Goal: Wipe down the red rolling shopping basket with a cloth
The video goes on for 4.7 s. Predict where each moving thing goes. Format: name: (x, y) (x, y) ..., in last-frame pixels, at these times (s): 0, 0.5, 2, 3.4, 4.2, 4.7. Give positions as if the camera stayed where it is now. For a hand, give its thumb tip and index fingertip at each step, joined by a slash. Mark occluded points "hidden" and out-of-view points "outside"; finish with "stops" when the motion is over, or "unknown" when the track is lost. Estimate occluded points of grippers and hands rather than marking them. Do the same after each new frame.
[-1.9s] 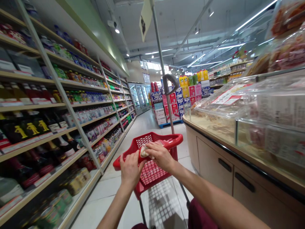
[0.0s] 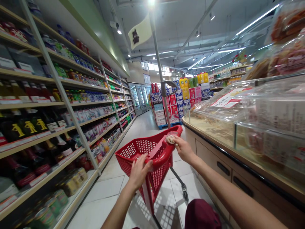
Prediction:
red rolling shopping basket: (147, 160) (148, 166) (150, 174) (154, 171) (156, 170) (158, 170)
white cloth: (170, 139) (185, 141) (175, 158) (196, 165) (175, 178) (139, 186)
left hand: (152, 161)/(151, 153) (154, 165)/(149, 157) (158, 185)/(156, 168) (157, 185)/(156, 167) (146, 193)/(146, 174) (115, 205)/(115, 188)
right hand: (175, 146)/(167, 141) (191, 149)/(182, 143) (188, 157)/(180, 153) (203, 172)/(193, 162) (180, 180)/(170, 174) (141, 196)/(134, 192)

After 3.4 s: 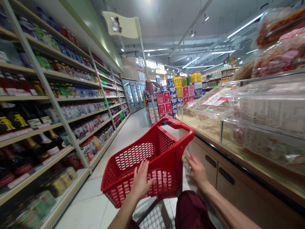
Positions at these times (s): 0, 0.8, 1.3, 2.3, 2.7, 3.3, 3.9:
white cloth: (186, 158) (167, 171) (131, 180) (115, 185) (128, 174) (146, 177) (159, 171)
left hand: (149, 178)/(148, 162) (138, 186)/(138, 168) (107, 200)/(107, 183) (101, 205)/(103, 186) (113, 198)/(118, 178) (127, 192)/(133, 172) (138, 185)/(144, 166)
right hand: (192, 164)/(184, 155) (171, 172)/(162, 167) (133, 189)/(127, 186) (115, 201)/(110, 197) (129, 188)/(124, 183) (149, 184)/(144, 180) (163, 173)/(156, 170)

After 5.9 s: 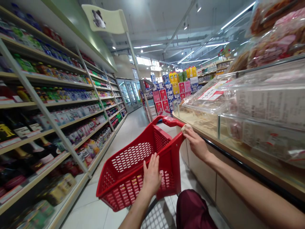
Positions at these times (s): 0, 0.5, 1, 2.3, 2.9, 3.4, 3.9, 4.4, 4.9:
white cloth: (186, 129) (168, 139) (168, 137) (180, 126) (167, 142) (180, 127) (170, 138) (165, 143) (180, 129)
left hand: (156, 172)/(158, 155) (153, 175)/(155, 157) (151, 176)/(152, 158) (151, 182)/(152, 160) (151, 182)/(152, 160) (151, 182)/(152, 160) (151, 181)/(151, 160) (150, 184)/(150, 163) (150, 185)/(150, 164)
right hand: (192, 135)/(183, 129) (174, 141)/(167, 139) (168, 144)/(167, 141) (179, 138)/(172, 133) (178, 142)/(169, 139) (180, 140)/(172, 135) (177, 142)/(169, 139) (174, 145)/(166, 142) (179, 141)/(172, 135)

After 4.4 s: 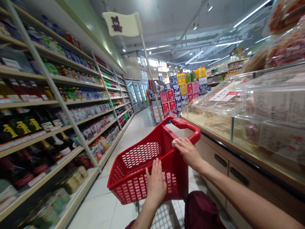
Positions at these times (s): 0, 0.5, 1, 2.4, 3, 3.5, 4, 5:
white cloth: (175, 142) (191, 129) (181, 139) (161, 162) (133, 177) (115, 186) (127, 182) (147, 173)
left hand: (160, 181)/(160, 161) (159, 182)/(160, 161) (159, 181)/(160, 161) (158, 165)/(160, 157) (132, 180)/(134, 172) (120, 188)/(120, 177) unknown
right hand: (185, 145)/(176, 142) (190, 141)/(183, 135) (187, 145)/(179, 139) (175, 147)/(173, 143) (176, 148)/(175, 145) (177, 149)/(176, 146) stops

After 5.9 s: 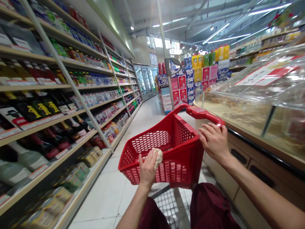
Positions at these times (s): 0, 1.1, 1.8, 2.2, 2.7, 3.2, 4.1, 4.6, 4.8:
red rolling shopping basket: (165, 150) (164, 149) (164, 148) (163, 149) (164, 149) (164, 150) (165, 148) (166, 145) (167, 144)
white cloth: (157, 156) (170, 153) (170, 153) (166, 155) (160, 157) (154, 160) (148, 159) (139, 163) (132, 165)
left hand: (153, 162)/(156, 153) (168, 157)/(171, 148) (171, 154)/(174, 147) (169, 156)/(172, 148) (162, 158)/(166, 150) (155, 160)/(159, 153) (146, 164)/(150, 156) (137, 167)/(141, 158) (131, 169)/(135, 159)
right hand: (199, 135)/(197, 131) (201, 139)/(196, 133) (200, 140)/(197, 132) (200, 141)/(196, 132) (200, 140)/(197, 131) (200, 140)/(196, 130) (181, 149)/(177, 143) (178, 149)/(174, 143) (176, 149)/(174, 141)

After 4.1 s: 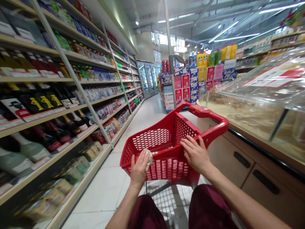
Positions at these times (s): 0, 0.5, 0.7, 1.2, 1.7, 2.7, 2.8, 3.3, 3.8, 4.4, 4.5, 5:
red rolling shopping basket: (167, 148) (168, 145) (168, 143) (170, 141) (171, 139) (170, 138) (170, 136) (169, 137) (170, 130) (169, 128) (169, 128) (166, 130)
white cloth: (148, 158) (139, 161) (132, 162) (137, 164) (145, 154) (168, 155) (165, 155) (160, 153) (175, 145) (191, 137) (183, 140) (171, 145)
left hand: (146, 163)/(150, 154) (137, 165)/(141, 156) (131, 166)/(135, 157) (133, 166)/(138, 159) (146, 160)/(151, 154) (161, 160)/(165, 155) (160, 160)/(165, 155) (160, 157)/(167, 151) unknown
right hand: (183, 149)/(179, 143) (180, 149)/(175, 143) (178, 149)/(176, 141) (183, 144)/(179, 137) (173, 146)/(172, 147) (185, 140)/(185, 132) (185, 139)/(185, 132) (187, 135)/(187, 132) (179, 148)/(179, 138) (193, 144)/(188, 138) (184, 146)/(179, 141) (176, 149)/(171, 145)

